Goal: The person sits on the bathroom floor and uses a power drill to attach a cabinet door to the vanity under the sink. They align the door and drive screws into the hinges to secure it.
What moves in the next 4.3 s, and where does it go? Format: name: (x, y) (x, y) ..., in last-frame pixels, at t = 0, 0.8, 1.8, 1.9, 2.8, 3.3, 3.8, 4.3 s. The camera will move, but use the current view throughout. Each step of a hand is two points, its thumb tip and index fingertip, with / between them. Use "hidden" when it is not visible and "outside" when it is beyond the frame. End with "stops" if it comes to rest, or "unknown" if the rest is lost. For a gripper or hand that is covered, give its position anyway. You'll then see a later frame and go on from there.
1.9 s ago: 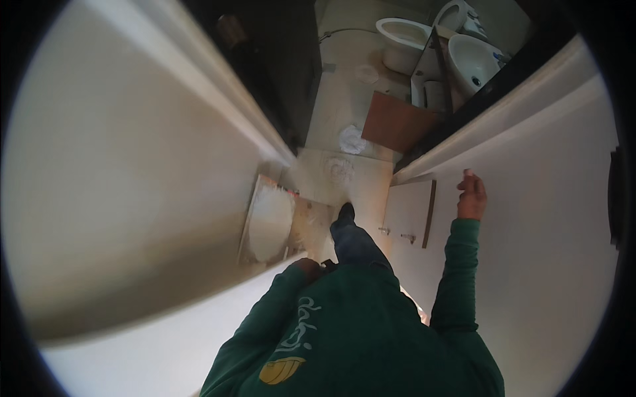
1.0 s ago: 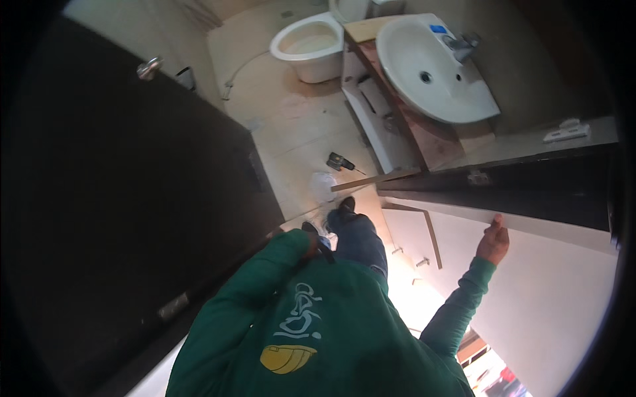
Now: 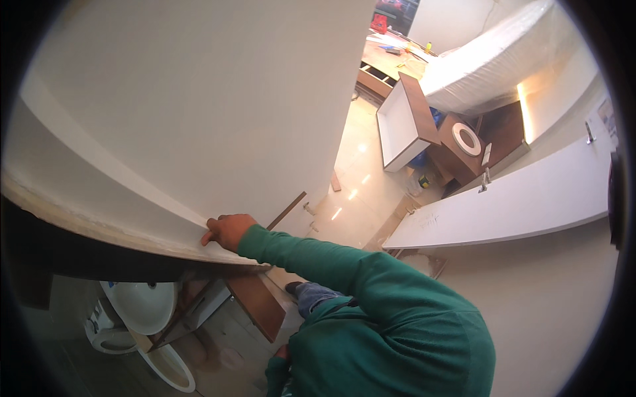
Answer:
left hand: (290, 345)/(294, 343) (317, 344)/(317, 336) (325, 329)/(323, 327) (325, 332)/(322, 329) (292, 352)/(292, 348) (262, 366)/(264, 362) (231, 361)/(229, 359) (193, 356)/(193, 355)
right hand: (206, 239)/(216, 233) (229, 208)/(232, 207) (230, 191)/(242, 190) (231, 186)/(248, 187) (247, 193)/(259, 192) (298, 283)/(315, 290) (309, 342)/(318, 350) (255, 376)/(263, 382)

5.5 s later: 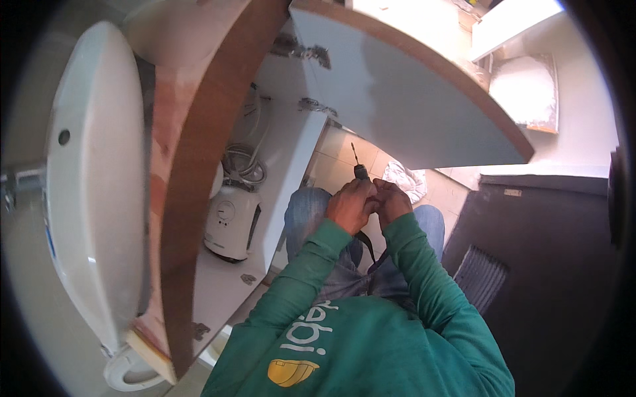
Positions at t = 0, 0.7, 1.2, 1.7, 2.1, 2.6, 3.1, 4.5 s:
brown and white cabinet door: (407, 99) (407, 99) (397, 95) (390, 95) (397, 88) (401, 87) (405, 87) (409, 83)
small thin white shim: hidden hidden hidden (317, 93) (328, 84) (325, 91) (321, 99) (316, 116)
left hand: (372, 203)/(371, 190) (287, 198)/(284, 195) (298, 159)/(291, 153) (314, 99)/(309, 95) (330, 98)/(327, 98) (328, 105)/(326, 104) (315, 99)/(314, 94) (319, 124)/(312, 119)
right hand: (378, 191)/(375, 183) (424, 172)/(422, 169) (445, 156)/(464, 146) (441, 147)/(451, 137) (443, 145)/(453, 133) (437, 148)/(452, 136) (436, 150)/(451, 138) (408, 188)/(404, 181)

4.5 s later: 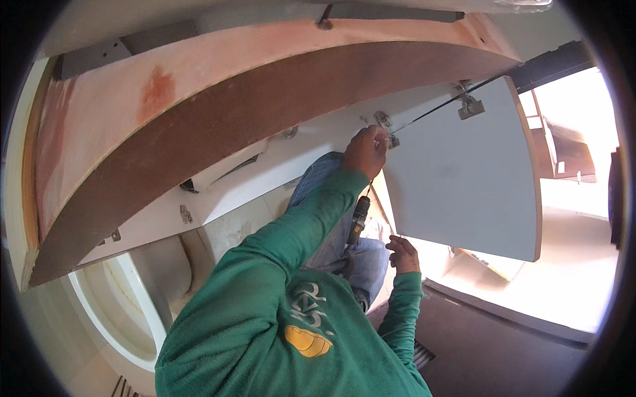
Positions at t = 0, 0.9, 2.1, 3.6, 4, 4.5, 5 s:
small thin white shim: (390, 134) (405, 190) (400, 212) (399, 208) (398, 203) (395, 126) (397, 127)
left hand: (386, 141)/(383, 133) (397, 179)/(394, 171) (395, 209)/(394, 207) (395, 210)/(392, 204) (396, 206)/(393, 199) (387, 126)/(386, 121) (391, 131)/(387, 128)
right hand: (394, 245)/(390, 238) (406, 212)/(404, 209) (400, 209)/(400, 209) (406, 201)/(404, 203) (406, 197)/(402, 201) (408, 229)/(410, 234) (436, 226)/(445, 225)

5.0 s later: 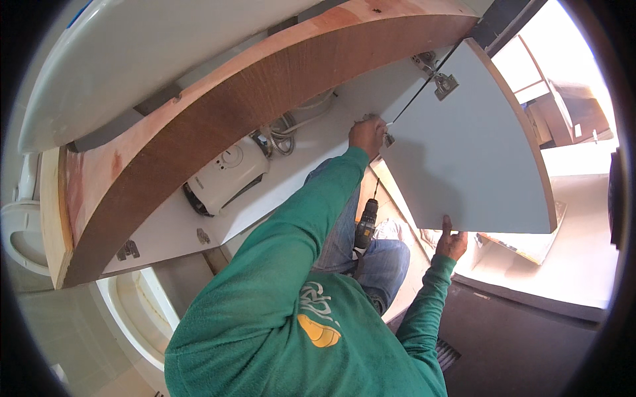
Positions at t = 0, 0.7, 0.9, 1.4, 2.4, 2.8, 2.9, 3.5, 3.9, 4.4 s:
brown and white cabinet door: (469, 151) (469, 155) (469, 157) (462, 163) stops
left hand: (385, 129)/(381, 126) (384, 127)/(386, 127) (385, 128)/(386, 125) (388, 185)/(390, 180) (382, 205)/(383, 202) (367, 139)/(365, 138) (364, 129)/(363, 128) (370, 121)/(369, 116) (372, 121)/(369, 113) (367, 118)/(364, 115)
right hand: (447, 217)/(458, 215) (441, 221)/(451, 221) (440, 221)/(453, 220) (419, 237)/(419, 237) (416, 192)/(391, 187) (382, 198)/(374, 197) (374, 206)/(370, 205) (373, 221)/(379, 215) (373, 227)/(379, 222) (369, 232)/(380, 226)

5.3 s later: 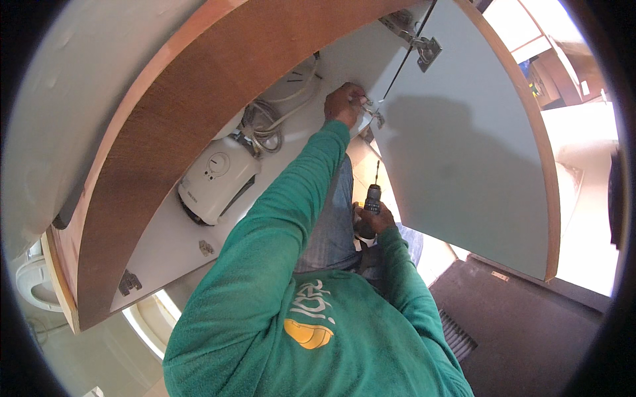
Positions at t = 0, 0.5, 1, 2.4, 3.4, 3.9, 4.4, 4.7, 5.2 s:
black and yellow cordless drill: (370, 208) (351, 194) (357, 199) (339, 208) (329, 163) (328, 159) stops
right hand: (359, 210)/(366, 209) (343, 187)/(350, 194) (348, 191)/(358, 201) (333, 227)/(339, 208) (327, 193)/(343, 166) (326, 188)/(342, 161) (320, 180)/(338, 160) (315, 178)/(335, 159) (311, 176)/(333, 158)

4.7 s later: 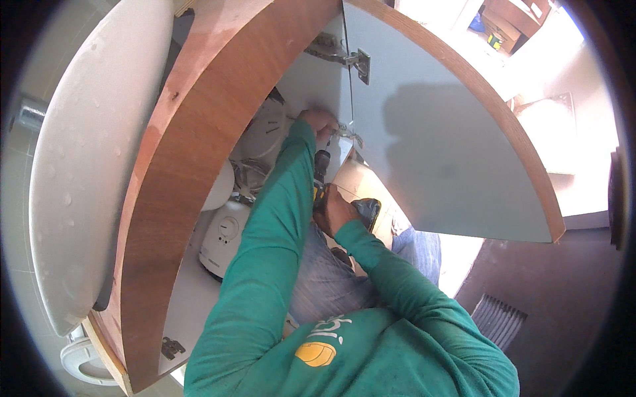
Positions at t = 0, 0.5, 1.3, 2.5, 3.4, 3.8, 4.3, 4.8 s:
black and yellow cordless drill: (320, 189) (321, 189) (322, 186) (331, 202) (330, 204) (348, 210) (352, 208) (330, 202)
right hand: (319, 214)/(331, 191) (315, 213)/(330, 190) (315, 211)/(327, 193) (332, 223)/(342, 204) (334, 227)/(344, 198) (348, 233)/(362, 210) (349, 238)/(353, 214) (343, 228)/(346, 201)

